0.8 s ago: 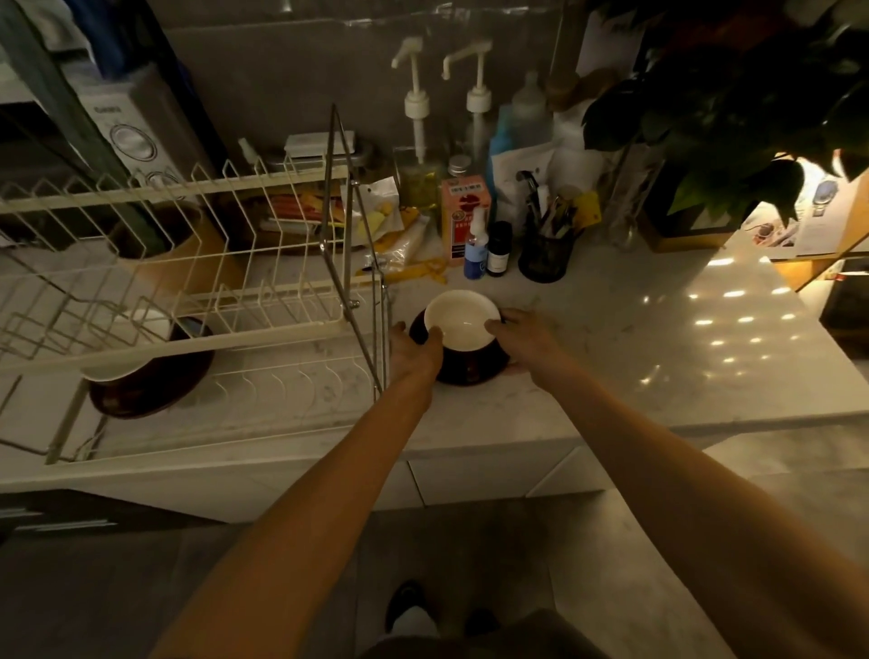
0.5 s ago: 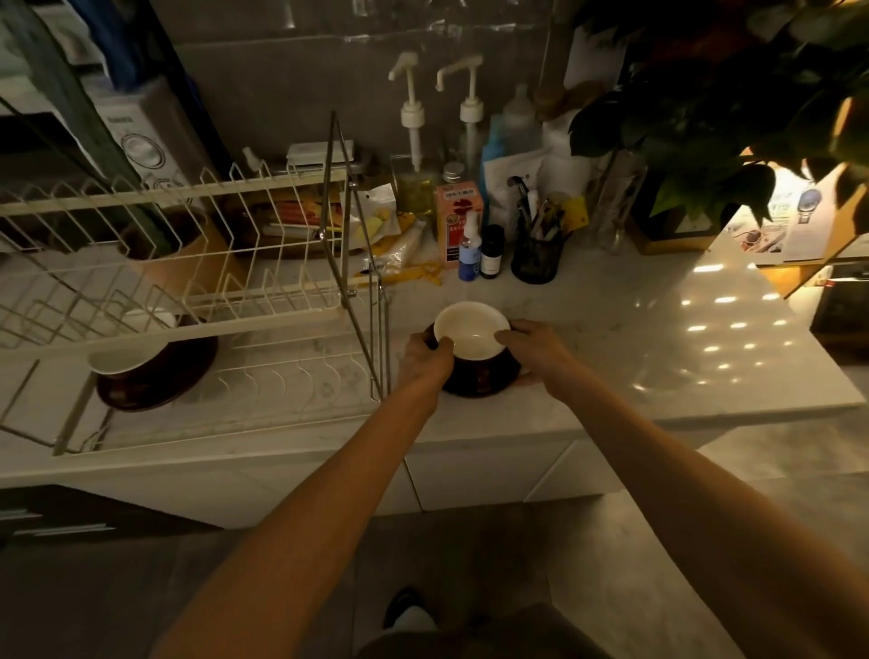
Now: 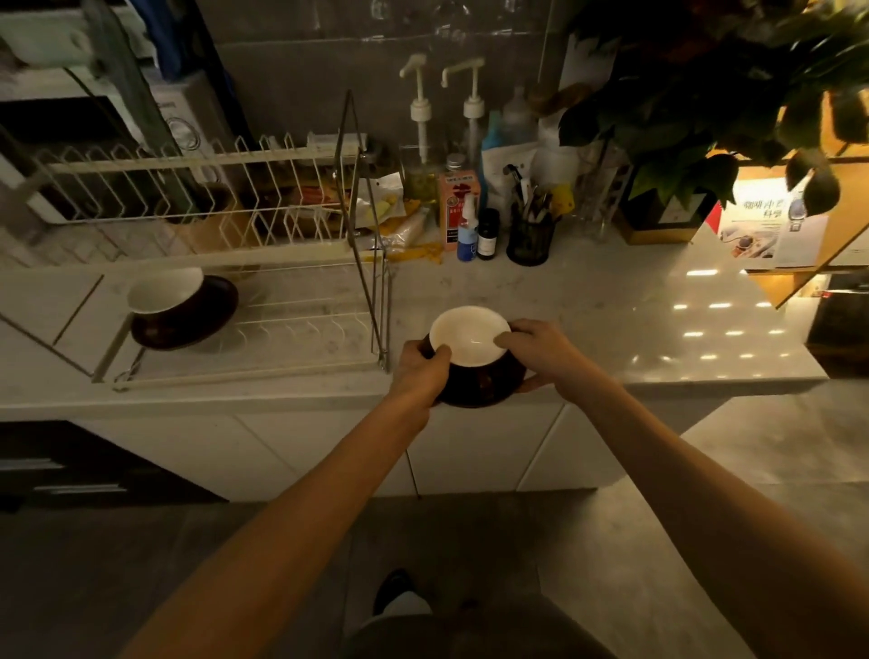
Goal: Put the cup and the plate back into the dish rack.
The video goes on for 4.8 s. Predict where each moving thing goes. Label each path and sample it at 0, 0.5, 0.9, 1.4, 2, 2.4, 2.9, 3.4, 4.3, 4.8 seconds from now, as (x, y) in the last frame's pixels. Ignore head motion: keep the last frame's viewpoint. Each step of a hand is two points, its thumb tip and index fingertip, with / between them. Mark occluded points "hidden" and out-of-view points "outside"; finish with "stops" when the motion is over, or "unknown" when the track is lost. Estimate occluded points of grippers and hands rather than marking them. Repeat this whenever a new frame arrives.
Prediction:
dark cup with white interior on a dark saucer: (471, 356) (384, 407) (279, 378) (268, 319) (277, 296) (274, 297) (282, 297) (295, 298) (326, 297) (330, 297)
left hand: (443, 347)/(430, 340) (348, 409)/(335, 398) (234, 372)/(216, 366) (230, 309)/(218, 325) (247, 291)/(236, 300) (220, 312)/(229, 325) (242, 286)/(237, 314) (254, 290)/(245, 311) (279, 287)/(267, 305) (264, 284)/(262, 309)
right hand: (500, 338)/(494, 328) (404, 384)/(405, 372) (299, 357)/(311, 340) (282, 298)/(298, 290) (289, 275)/(312, 277) (298, 268)/(320, 272) (285, 264)/(315, 268) (300, 278)/(323, 274) (328, 278)/(342, 276) (319, 270)/(342, 272)

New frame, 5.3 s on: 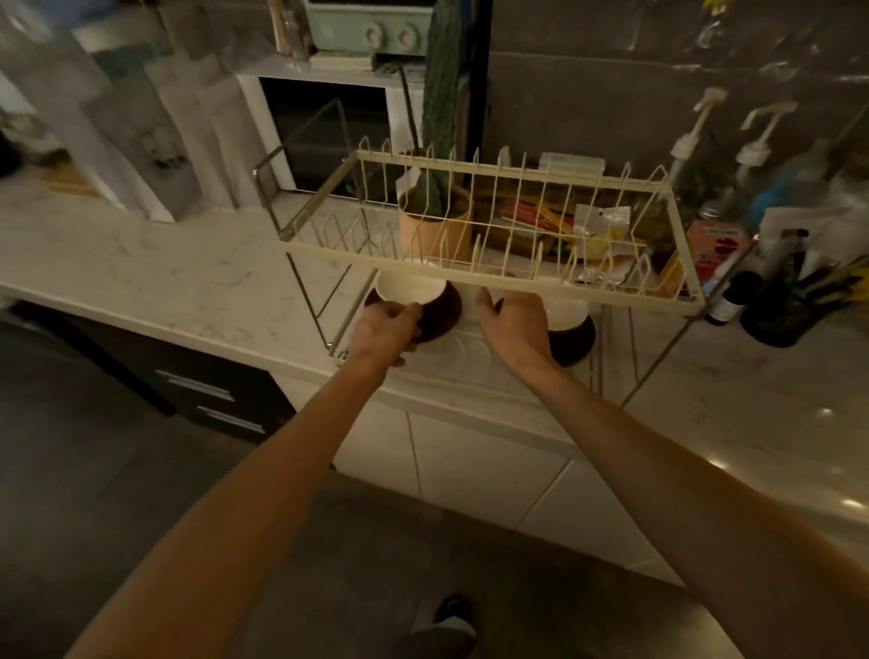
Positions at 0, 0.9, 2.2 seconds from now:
left hand: (415, 305)/(414, 312) (381, 287)/(374, 292) (385, 289)/(379, 296)
right hand: (481, 287)/(480, 311) (436, 280)/(447, 285) (445, 285)/(454, 289)

